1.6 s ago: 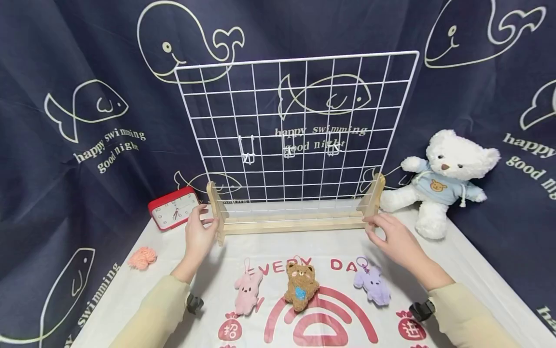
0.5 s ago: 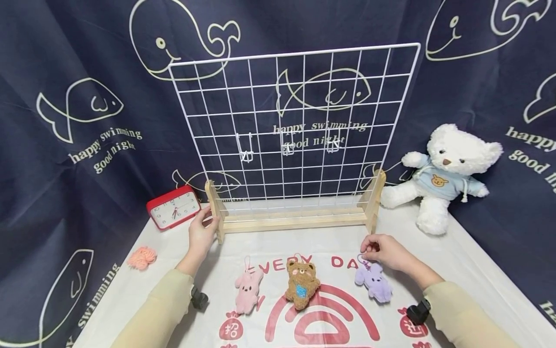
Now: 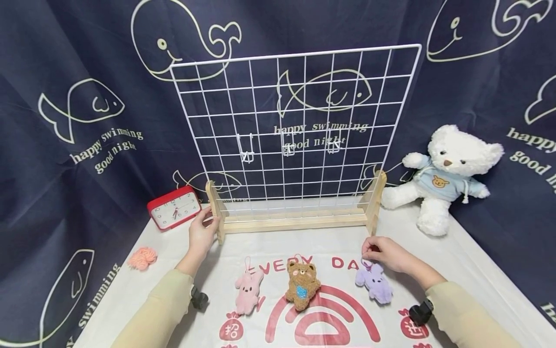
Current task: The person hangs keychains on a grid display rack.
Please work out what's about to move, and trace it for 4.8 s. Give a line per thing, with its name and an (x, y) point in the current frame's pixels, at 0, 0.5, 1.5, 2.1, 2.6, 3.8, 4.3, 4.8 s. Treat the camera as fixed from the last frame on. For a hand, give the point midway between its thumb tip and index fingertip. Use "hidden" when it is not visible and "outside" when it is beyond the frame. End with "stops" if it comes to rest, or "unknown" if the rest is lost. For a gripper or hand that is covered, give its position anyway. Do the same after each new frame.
purple plush bunny keychain: (375, 282) (375, 283) (351, 250) (346, 223) (345, 209) (336, 179) (333, 178) (332, 174)
right hand: (369, 256) (370, 253) (361, 225) (358, 198) (356, 181) (351, 147) (348, 146) (347, 142)

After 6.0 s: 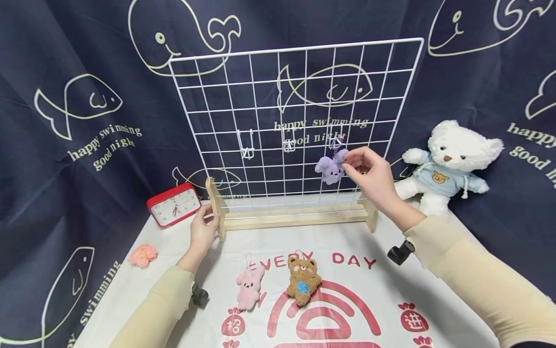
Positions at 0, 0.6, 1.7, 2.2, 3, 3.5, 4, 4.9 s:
brown plush bear keychain: (302, 279) (302, 279) (302, 279) (302, 279) (303, 279) (303, 278) (303, 278) (306, 258)
right hand: (351, 161) (334, 191) (306, 245) (304, 249) (304, 251) (305, 249) (303, 247) (305, 223)

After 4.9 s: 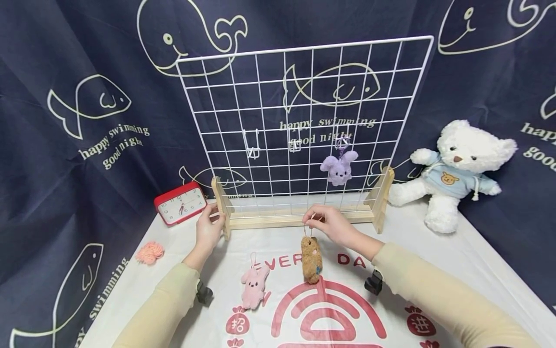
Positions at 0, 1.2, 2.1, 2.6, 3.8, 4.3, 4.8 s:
brown plush bear keychain: (311, 259) (303, 224) (304, 198) (301, 193) (299, 180) (297, 178) (295, 178)
right hand: (310, 223) (307, 197) (308, 168) (305, 157) (301, 142) (302, 141) (307, 140)

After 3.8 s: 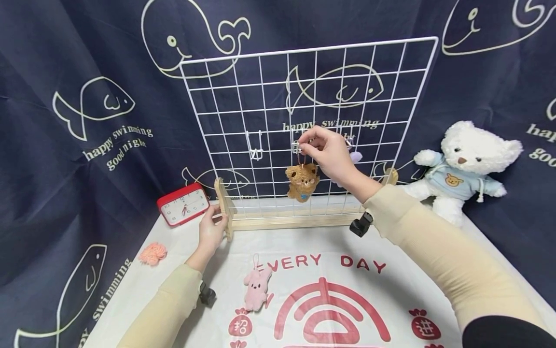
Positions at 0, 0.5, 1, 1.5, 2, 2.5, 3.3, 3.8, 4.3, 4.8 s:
right hand: (305, 143) (305, 142) (310, 141) (314, 171) (309, 200) (292, 229) (268, 250) (265, 254) (262, 256) (262, 257)

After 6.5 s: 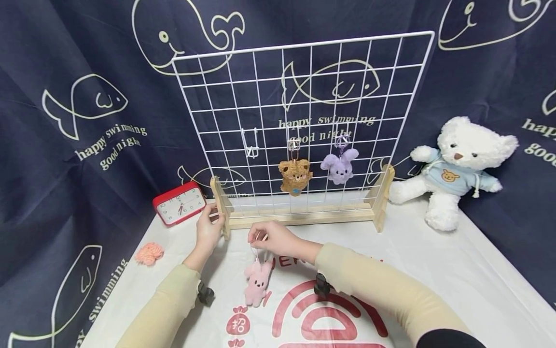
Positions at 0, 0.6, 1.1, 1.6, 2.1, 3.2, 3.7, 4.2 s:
pink plush bunny keychain: (257, 283) (259, 263) (261, 244) (260, 232) (260, 217) (251, 194) (250, 186) (252, 183)
right hand: (255, 245) (258, 230) (258, 220) (260, 203) (259, 188) (251, 157) (253, 149) (255, 147)

